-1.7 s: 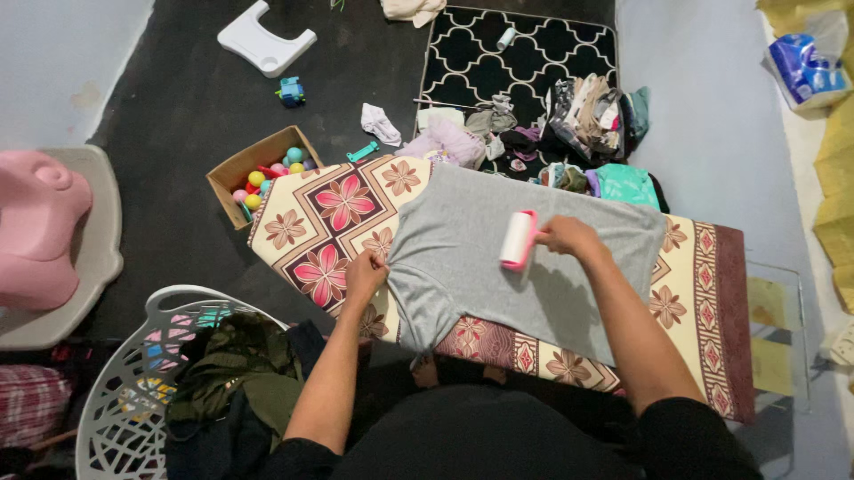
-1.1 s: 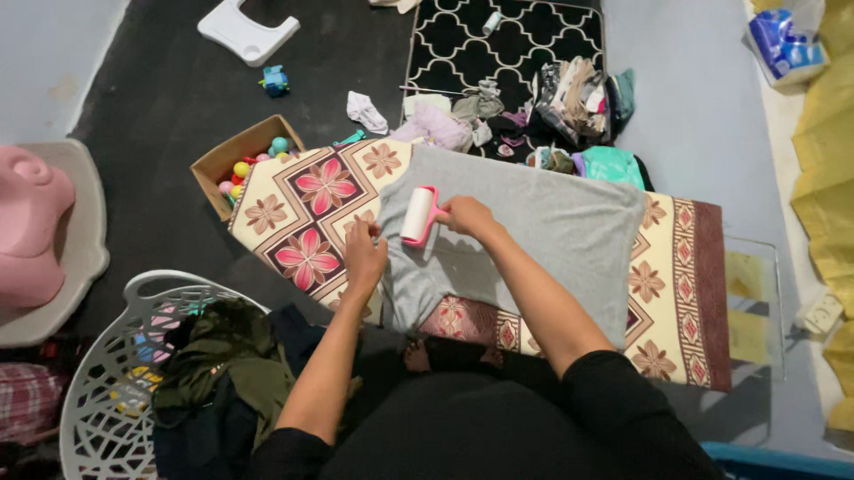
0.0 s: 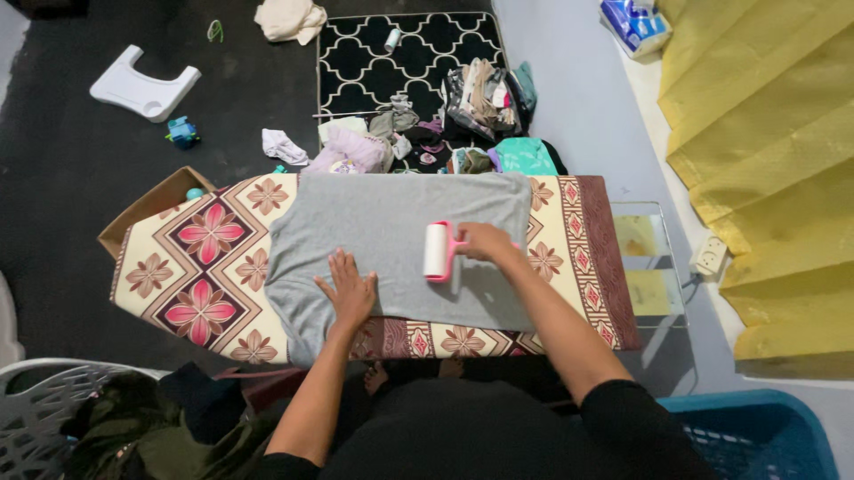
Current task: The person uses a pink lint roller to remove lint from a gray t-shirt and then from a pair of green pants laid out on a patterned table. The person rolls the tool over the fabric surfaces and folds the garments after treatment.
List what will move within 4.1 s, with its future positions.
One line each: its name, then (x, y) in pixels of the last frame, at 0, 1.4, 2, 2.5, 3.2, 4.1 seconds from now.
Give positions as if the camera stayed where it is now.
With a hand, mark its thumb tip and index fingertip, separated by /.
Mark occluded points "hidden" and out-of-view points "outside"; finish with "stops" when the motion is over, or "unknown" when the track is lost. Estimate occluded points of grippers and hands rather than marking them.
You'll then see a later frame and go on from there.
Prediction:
pink lint roller: (444, 251) (533, 234) (509, 270) (570, 239) stops
gray t-shirt: (398, 249) (398, 249) (398, 249) (398, 249) (407, 241) (408, 275)
left hand: (372, 276)/(346, 255) (396, 274)/(364, 249) (397, 269)/(366, 244) (366, 333)/(369, 269) (317, 292)/(315, 293) (350, 366)/(344, 375)
right hand: (456, 252)/(462, 241) (547, 234)/(555, 229) (527, 271)/(532, 266) (570, 256)/(579, 253) (455, 300)/(461, 292) (469, 352)/(476, 352)

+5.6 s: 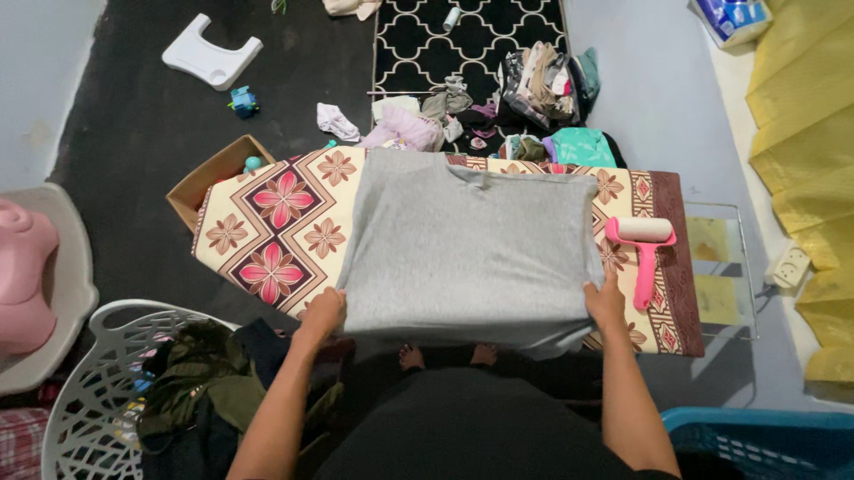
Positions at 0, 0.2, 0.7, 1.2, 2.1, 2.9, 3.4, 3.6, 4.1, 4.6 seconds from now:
left hand: (341, 294)/(331, 301) (345, 288)/(328, 284) (363, 189)/(347, 184) (349, 175)/(339, 176) (479, 333)/(481, 309) (516, 313)/(515, 303) (523, 295)/(527, 279) (525, 289)/(531, 274) (531, 295)/(538, 261) (536, 294)/(542, 260)
right hand: (585, 279)/(609, 262) (589, 284)/(603, 269) (581, 195)/(588, 174) (579, 166)/(586, 163) (584, 283)/(594, 278) (597, 268)/(611, 263) (584, 250)/(592, 237) (603, 256)/(606, 236) (610, 213)/(600, 206) (602, 197)/(601, 175)

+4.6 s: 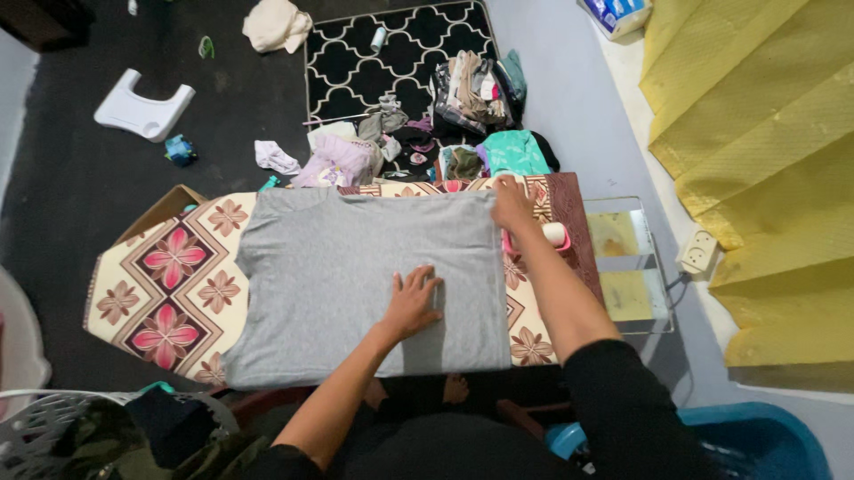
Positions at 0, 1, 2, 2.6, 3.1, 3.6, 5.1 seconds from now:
pink lint roller: (555, 239) (505, 306) (416, 285) (361, 284) (349, 284) (333, 287) (296, 246)
gray t-shirt: (374, 284) (370, 284) (370, 284) (370, 270) (356, 275) (354, 273) (357, 268)
left hand: (437, 316)/(438, 280) (403, 327)/(396, 290) (273, 331)/(252, 313) (238, 328)/(222, 331) (229, 341)/(213, 333) (228, 339)/(209, 327) (219, 265)/(216, 262)
right hand: (499, 207)/(496, 185) (520, 323)/(531, 320) (425, 291)/(437, 289) (365, 292)/(377, 281) (347, 290)/(360, 280) (326, 293)/(341, 283) (290, 250)/(309, 252)

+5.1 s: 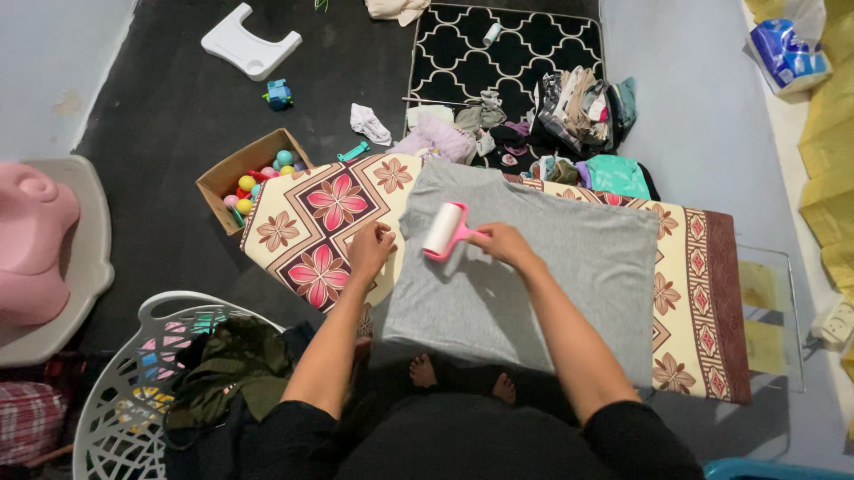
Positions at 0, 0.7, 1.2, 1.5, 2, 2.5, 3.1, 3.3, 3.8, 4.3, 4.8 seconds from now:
pink lint roller: (450, 232) (467, 235) (429, 215) (493, 234) (410, 182) (501, 224) (437, 231) (524, 260) (538, 277) (640, 300) (655, 319)
left hand: (393, 234)/(387, 230) (391, 225)/(391, 229) (390, 230)/(389, 233) (390, 228)/(391, 232) (390, 229)/(391, 233) (391, 231)/(392, 234) (383, 230)/(381, 221) (420, 242)/(419, 230) (472, 274)/(480, 251) (508, 281)/(513, 258) (524, 278)/(525, 256)
right hand: (466, 237)/(473, 243) (485, 243)/(492, 242) (445, 219)/(455, 215) (509, 241)/(516, 240) (424, 188)/(434, 190) (515, 226)/(523, 221) (455, 237)/(463, 233) (542, 267)/(549, 256) (554, 284)/(561, 275) (652, 307)/(659, 299) (661, 338)/(651, 348)

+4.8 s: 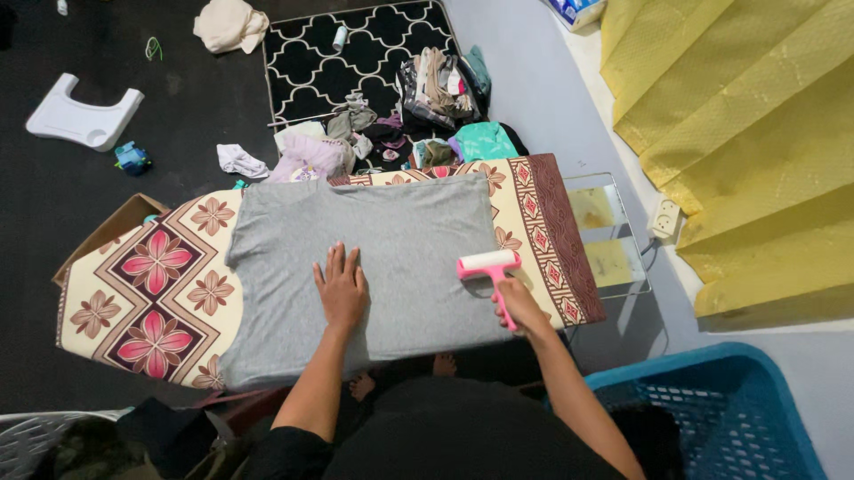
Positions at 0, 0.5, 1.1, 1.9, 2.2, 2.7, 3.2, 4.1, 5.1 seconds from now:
pink lint roller: (491, 268) (482, 184) (465, 235) (443, 196) (390, 189) (307, 177) (413, 183) (451, 230) (358, 226)
left hand: (359, 271)/(354, 249) (360, 273)/(355, 252) (361, 271)/(356, 249) (314, 266)/(304, 246) (308, 267)/(296, 247) (311, 265)/(301, 246) (312, 266)/(302, 247) (317, 286)/(303, 266) (298, 298)/(285, 279)
right hand: (499, 284)/(496, 295) (483, 199)/(479, 209) (476, 268)/(474, 273) (476, 205)/(484, 219) (422, 201)/(426, 205) (337, 191)/(342, 192) (440, 190)/(452, 195) (467, 229)/(473, 230) (395, 218)/(407, 213)

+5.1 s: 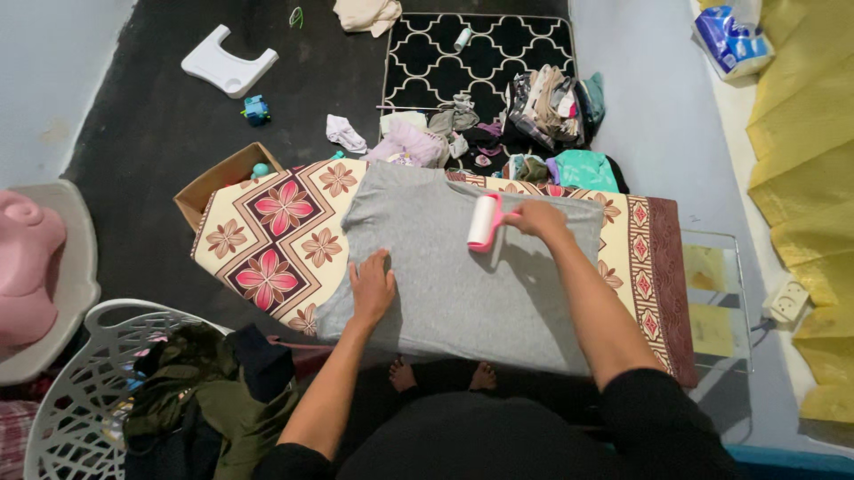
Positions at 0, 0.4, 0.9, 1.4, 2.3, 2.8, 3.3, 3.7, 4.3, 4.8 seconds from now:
pink lint roller: (488, 221) (435, 189) (518, 225) (750, 287) (634, 272) stops
gray t-shirt: (464, 271) (464, 271) (464, 271) (464, 271) (463, 273) (473, 271) (465, 232) (464, 263) (462, 218) (479, 62)
left hand: (391, 273)/(385, 251) (387, 269)/(385, 247) (392, 278)/(388, 255) (397, 265)/(396, 243) (354, 219)/(334, 208) (390, 176)/(382, 177) (331, 145)/(332, 152) (377, 286)/(344, 268) (349, 138)/(363, 137) (306, 56)/(312, 18)
right hand: (501, 220)/(512, 219) (451, 197)/(463, 199) (519, 231)/(530, 230) (630, 285)/(626, 285) (563, 261)/(589, 256) (597, 229)/(602, 226) (642, 180)/(648, 182) (607, 224)/(607, 222) (629, 195)/(623, 184) (700, 157)/(701, 134)

